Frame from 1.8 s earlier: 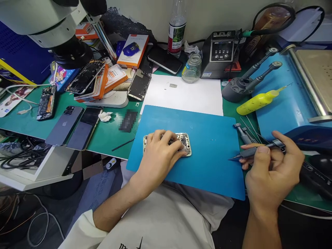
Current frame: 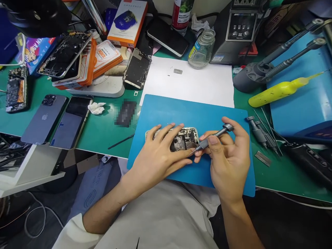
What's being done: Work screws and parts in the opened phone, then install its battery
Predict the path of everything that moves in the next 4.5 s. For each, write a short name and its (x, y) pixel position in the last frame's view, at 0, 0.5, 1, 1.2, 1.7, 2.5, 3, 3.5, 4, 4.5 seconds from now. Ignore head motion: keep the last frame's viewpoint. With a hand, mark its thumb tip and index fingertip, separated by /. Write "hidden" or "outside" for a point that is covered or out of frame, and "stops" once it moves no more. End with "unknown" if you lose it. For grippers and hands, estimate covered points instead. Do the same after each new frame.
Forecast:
gray precision screwdriver: (210, 139) (211, 139) (214, 139) (247, 145) (224, 145) (218, 151) (219, 150) (268, 139) (270, 137) (236, 137)
left hand: (187, 158)/(193, 149) (186, 157)/(192, 150) (187, 157)/(193, 150) (187, 158)/(195, 149) (185, 155)/(196, 150) (185, 154)/(195, 150) (184, 156)/(196, 151) (174, 145)/(200, 148) (178, 144)/(200, 146) (206, 155)/(207, 139)
right hand: (209, 134)/(220, 118) (208, 135)/(219, 117) (211, 135)/(224, 116) (225, 141)/(269, 124) (208, 143)/(238, 126) (221, 151)/(228, 143) (216, 147)/(224, 141) (258, 136)/(294, 122) (258, 134)/(284, 119) (226, 140)/(259, 111)

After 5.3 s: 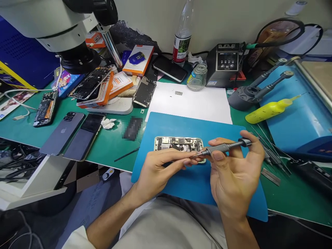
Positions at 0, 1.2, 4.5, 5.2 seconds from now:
gray precision screwdriver: (223, 148) (216, 148) hidden hidden
left hand: (192, 159)/(201, 152) (191, 167)/(200, 157) (188, 161)/(192, 156) (188, 158)/(189, 153)
right hand: (213, 148)/(240, 132) (211, 147)/(227, 130) unknown

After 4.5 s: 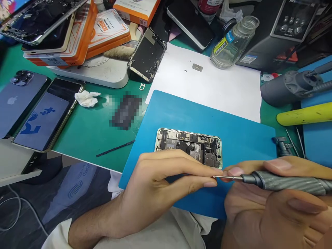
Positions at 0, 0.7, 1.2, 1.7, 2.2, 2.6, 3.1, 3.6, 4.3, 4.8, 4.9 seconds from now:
gray precision screwdriver: hidden hidden (275, 169) (275, 172) (273, 168) (270, 168) (270, 165) (276, 174) (259, 160) (252, 164) (249, 158)
left hand: (217, 185)/(228, 179) (218, 179)/(222, 172) (214, 184)/(222, 184) (217, 181)/(223, 177) (214, 183)/(220, 182) (216, 185)/(222, 185) (218, 185)/(228, 181) (195, 158)/(210, 171) (190, 156)/(197, 173) (205, 169)/(207, 173) (206, 171)/(208, 176)

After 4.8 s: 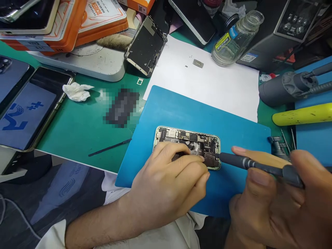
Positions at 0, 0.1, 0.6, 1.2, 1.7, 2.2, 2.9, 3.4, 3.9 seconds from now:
gray precision screwdriver: (254, 165) (252, 159) (260, 165) (274, 168) (288, 171) (270, 160) (262, 159) (260, 158) (256, 157)
left hand: (206, 169)/(206, 173) (207, 172)/(208, 177) (193, 158)/(199, 178) (215, 179)/(221, 183) (207, 173)/(220, 177) (212, 179)/(234, 175) (214, 183)/(236, 180) (215, 183)/(231, 180) (215, 183)/(229, 183)
right hand: (233, 158)/(288, 150) (242, 159)/(291, 148) (250, 152)/(302, 152) unknown

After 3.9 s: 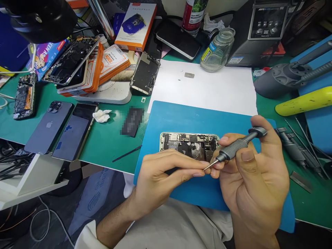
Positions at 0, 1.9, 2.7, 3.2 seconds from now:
gray precision screwdriver: (236, 147) hidden (258, 148) (255, 151)
left hand: (205, 171)/(212, 168) (200, 168)/(216, 166) (197, 165)/(209, 170) (199, 165)/(211, 171)

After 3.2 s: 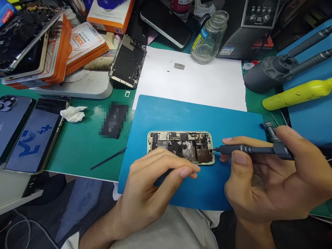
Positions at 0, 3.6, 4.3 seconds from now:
gray precision screwdriver: (251, 150) (254, 162) (251, 159)
left hand: (191, 169)/(205, 176) (199, 181)/(212, 173) (200, 184)/(213, 174)
right hand: (228, 152)/(286, 129) (240, 159)/(306, 121) (246, 189)/(283, 142)

